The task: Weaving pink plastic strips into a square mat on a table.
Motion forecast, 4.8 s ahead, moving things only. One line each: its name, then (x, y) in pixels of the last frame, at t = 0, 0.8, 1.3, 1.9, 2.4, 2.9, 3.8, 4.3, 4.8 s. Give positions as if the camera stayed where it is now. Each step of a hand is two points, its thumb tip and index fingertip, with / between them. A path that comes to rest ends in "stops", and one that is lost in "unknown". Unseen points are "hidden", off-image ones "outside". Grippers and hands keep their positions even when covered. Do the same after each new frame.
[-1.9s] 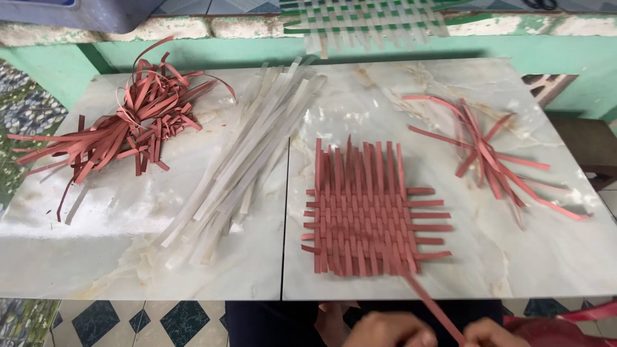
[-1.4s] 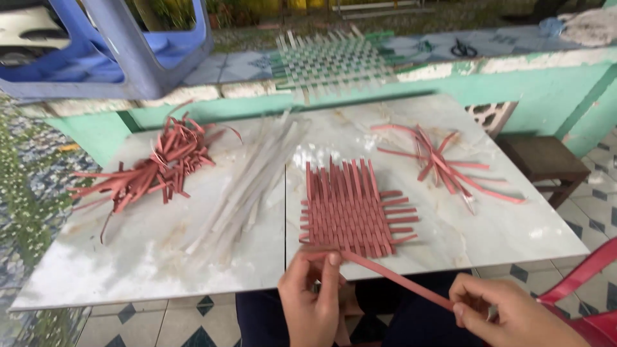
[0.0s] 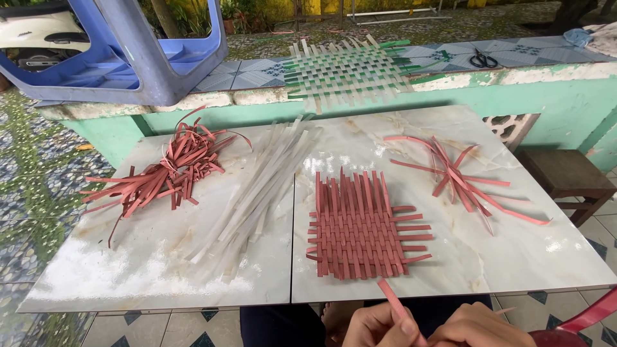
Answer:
single pink plastic strip: (418, 337) (419, 342) (436, 337) (426, 325) (421, 323) (420, 321) (441, 340) (434, 331) (437, 339)
right hand: (429, 330)/(428, 342) outside (455, 340)/outside (440, 324)/(445, 343) (435, 329)/(439, 343) (430, 326)/(424, 320) (447, 343)/(435, 327) (448, 329)/(439, 327) (441, 341)/(436, 341)

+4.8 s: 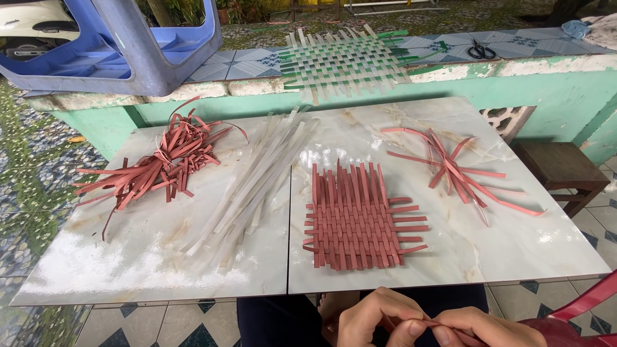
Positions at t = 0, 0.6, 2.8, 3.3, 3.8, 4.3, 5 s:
single pink plastic strip: (431, 324) (426, 317) (418, 328) (427, 330) (408, 320) (406, 312) (362, 286)
left hand: (423, 315)/(423, 321) (391, 314)/(386, 309) (417, 313)/(423, 312) (415, 314)/(416, 314) (346, 282)/(356, 289) (414, 312)/(418, 311) (341, 273)/(355, 283)
right hand: (435, 327)/(430, 327) (447, 322)/(434, 315) (418, 334)/outside (428, 334)/(427, 337) (434, 328)/(427, 327) (433, 329)/(429, 331) (446, 324)/(436, 313)

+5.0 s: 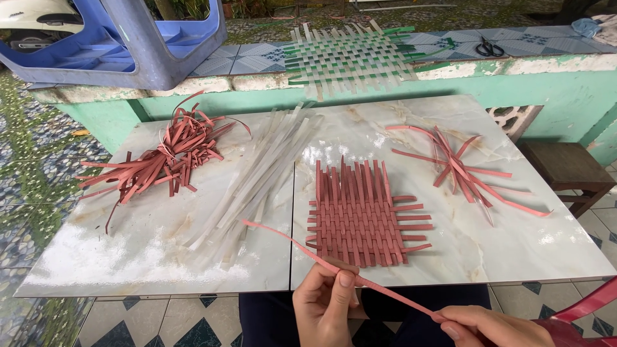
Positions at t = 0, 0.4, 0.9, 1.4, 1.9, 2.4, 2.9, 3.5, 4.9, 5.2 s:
single pink plastic strip: (366, 282) (372, 287) (361, 293) (363, 283) (385, 297) (377, 301) (376, 300) (448, 210) (363, 287) (394, 304)
left hand: (347, 269)/(360, 279) (385, 286)/(394, 294) (430, 312)/(432, 313) (341, 271)/(352, 285) (362, 279)/(370, 290) (331, 263)/(350, 283) (326, 263)/(341, 285) (391, 286)/(401, 278) (351, 266)/(360, 263) (385, 305)/(372, 310)
right hand: (451, 322)/(440, 311) (453, 322)/(442, 315) (443, 325)/(435, 322) (456, 315)/(449, 313) (449, 319)/(444, 331) outside (445, 343)/outside (465, 272)/(456, 265) (402, 310)/(391, 311) (445, 297)/(438, 293)

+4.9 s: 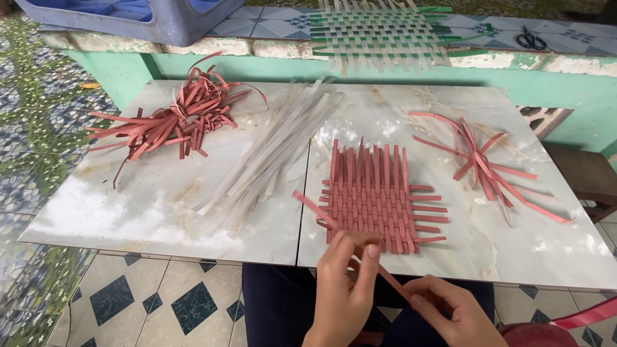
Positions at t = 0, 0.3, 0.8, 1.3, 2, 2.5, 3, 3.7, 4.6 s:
single pink plastic strip: (379, 270) (406, 289) (477, 271) (479, 287) (462, 295) (448, 292) (445, 296) (434, 295) (452, 298)
pink woven mat: (371, 204) (371, 204) (371, 204) (370, 200) (381, 213) stops
left hand: (376, 247)/(384, 245) (399, 290)/(383, 293) (455, 314)/(444, 322) (421, 276)/(413, 225) (407, 271)/(415, 264) (407, 274)/(408, 275) (409, 272)/(406, 276) (408, 274)/(404, 278) (417, 282)/(406, 278)
right hand: (412, 296)/(400, 296) (460, 289)/(453, 285) (477, 278)/(456, 274) (478, 283)/(462, 285) (439, 281)/(436, 302) (432, 288)/(436, 295) (426, 291)/(427, 290) (414, 284)/(406, 282) (430, 287)/(425, 302)

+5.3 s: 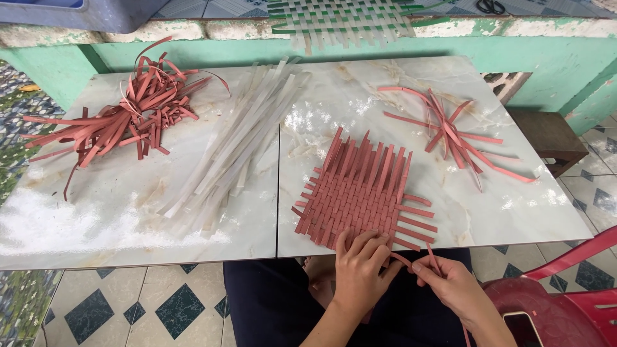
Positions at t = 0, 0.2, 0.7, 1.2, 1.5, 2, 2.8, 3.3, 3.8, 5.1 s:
single pink plastic strip: (441, 275) (438, 275) (435, 276) (430, 271) (428, 270) (417, 262) (428, 270) (437, 260) hidden (440, 236)
pink woven mat: (355, 196) (354, 196) (354, 197) (358, 196) (361, 196) (360, 196) (363, 195) (364, 195) (345, 198) (341, 197)
left hand: (398, 255)/(387, 257) (400, 255)/(388, 256) (398, 258)/(392, 252) (403, 255)/(387, 265) (401, 252)/(388, 262) (392, 248)/(387, 261) (386, 257)/(387, 252) (378, 268)/(369, 229) (338, 237)/(348, 223) (330, 232)/(342, 221)
right hand: (412, 265)/(412, 278) (411, 265)/(412, 277) (411, 265)/(408, 277) (411, 263)/(406, 272) (407, 261)/(410, 281) (401, 258)/(402, 275) (403, 263)/(410, 281) (413, 254)/(414, 274) (411, 218)/(416, 206) (368, 237)/(377, 223)

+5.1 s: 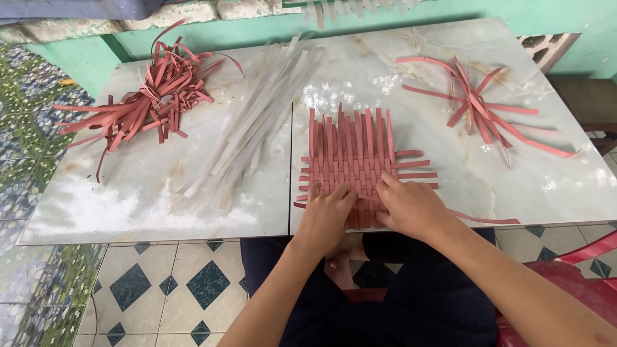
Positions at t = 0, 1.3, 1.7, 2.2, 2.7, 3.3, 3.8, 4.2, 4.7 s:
single pink plastic strip: (453, 213) (448, 230) (436, 236) stops
left hand: (340, 209)/(353, 199) (343, 222)/(359, 205) (340, 217)/(342, 202) (322, 218)/(314, 211) (315, 217)/(294, 210) (315, 217)/(299, 210) (314, 219)/(300, 212) (320, 215)/(330, 204) (312, 212)/(328, 203)
right hand: (379, 215)/(389, 201) (378, 213)/(389, 206) (378, 212)/(389, 205) (353, 213)/(385, 204) (353, 217)/(381, 202) (351, 217)/(380, 203) (362, 215)/(384, 203) (368, 219)/(387, 205) (368, 215)/(388, 208)

